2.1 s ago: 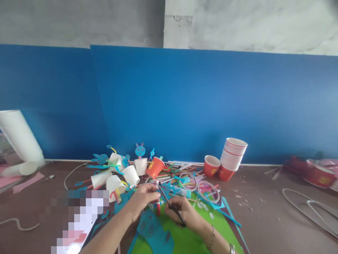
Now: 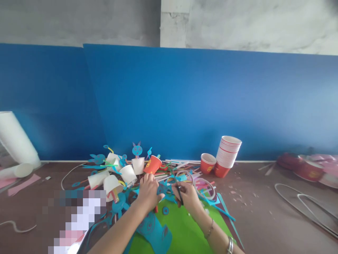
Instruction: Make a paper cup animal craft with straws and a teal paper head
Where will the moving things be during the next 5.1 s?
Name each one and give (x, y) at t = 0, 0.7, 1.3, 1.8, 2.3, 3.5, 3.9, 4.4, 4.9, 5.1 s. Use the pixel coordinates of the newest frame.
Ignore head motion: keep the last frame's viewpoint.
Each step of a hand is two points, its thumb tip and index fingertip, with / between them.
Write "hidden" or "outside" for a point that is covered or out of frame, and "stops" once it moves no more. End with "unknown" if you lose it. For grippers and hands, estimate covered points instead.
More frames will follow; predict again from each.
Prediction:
black-handled scissors: (179, 193) (171, 193) (171, 194) (171, 194) (172, 195) (176, 192) (173, 194) stops
small teal paper circle: (162, 188) (158, 175) (161, 178) (161, 178) (162, 179) (164, 178) (167, 178) stops
left hand: (162, 194)/(159, 188) (156, 178)/(156, 171) (159, 183)/(161, 174) (159, 183)/(161, 175) (160, 184)/(161, 175) (163, 176)/(160, 181) (166, 181)/(163, 186) (165, 181)/(163, 186) (166, 181)/(165, 185) (166, 182)/(165, 184)
right hand: (171, 188)/(171, 190) (163, 197)/(165, 199) (164, 198)/(165, 200) (166, 197)/(168, 200) (165, 198)/(169, 202) (166, 190)/(169, 191) (163, 193)/(165, 196) stops

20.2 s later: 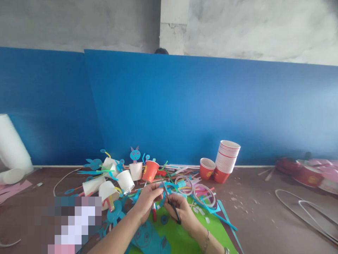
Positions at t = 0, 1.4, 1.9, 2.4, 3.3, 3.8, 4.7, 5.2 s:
black-handled scissors: (170, 201) (169, 201) (169, 201) (169, 202) (169, 202) (169, 202) (176, 196) (179, 193)
small teal paper circle: (162, 186) (161, 186) (161, 186) (162, 187) (161, 187) (162, 187) (163, 187) (168, 203)
left hand: (165, 189)/(162, 194) (165, 189)/(162, 195) (166, 189)/(163, 193) (165, 190)/(164, 193) (165, 190)/(163, 193) (165, 191)/(163, 194) (164, 188)/(164, 190) (165, 208)/(170, 209)
right hand: (160, 206)/(167, 207) (161, 206)/(166, 208) (161, 205)/(165, 206) (162, 205)/(165, 206) (161, 205)/(165, 206) (161, 205)/(165, 206) (168, 194)/(169, 197) (170, 192)/(172, 194)

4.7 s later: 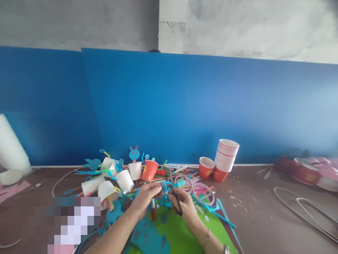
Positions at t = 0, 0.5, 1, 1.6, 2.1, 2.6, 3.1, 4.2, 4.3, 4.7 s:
small teal paper circle: (163, 186) (167, 202) hidden hidden hidden hidden hidden hidden hidden hidden
small teal paper cutout: hidden hidden (166, 193) (168, 192) (169, 192) (171, 196) (163, 181) stops
left hand: (164, 187)/(164, 189) (165, 207)/(170, 208) (149, 243)/(157, 229) (163, 184)/(162, 185) (165, 180)/(164, 181) (172, 195)/(168, 196) (164, 184)/(162, 188) stops
right hand: (167, 194)/(169, 196) (170, 191)/(172, 193) (170, 191)/(172, 193) (172, 189)/(173, 191) (171, 190)/(172, 192) (169, 193)/(173, 197) (164, 199)/(166, 198) (162, 202)/(166, 203) stops

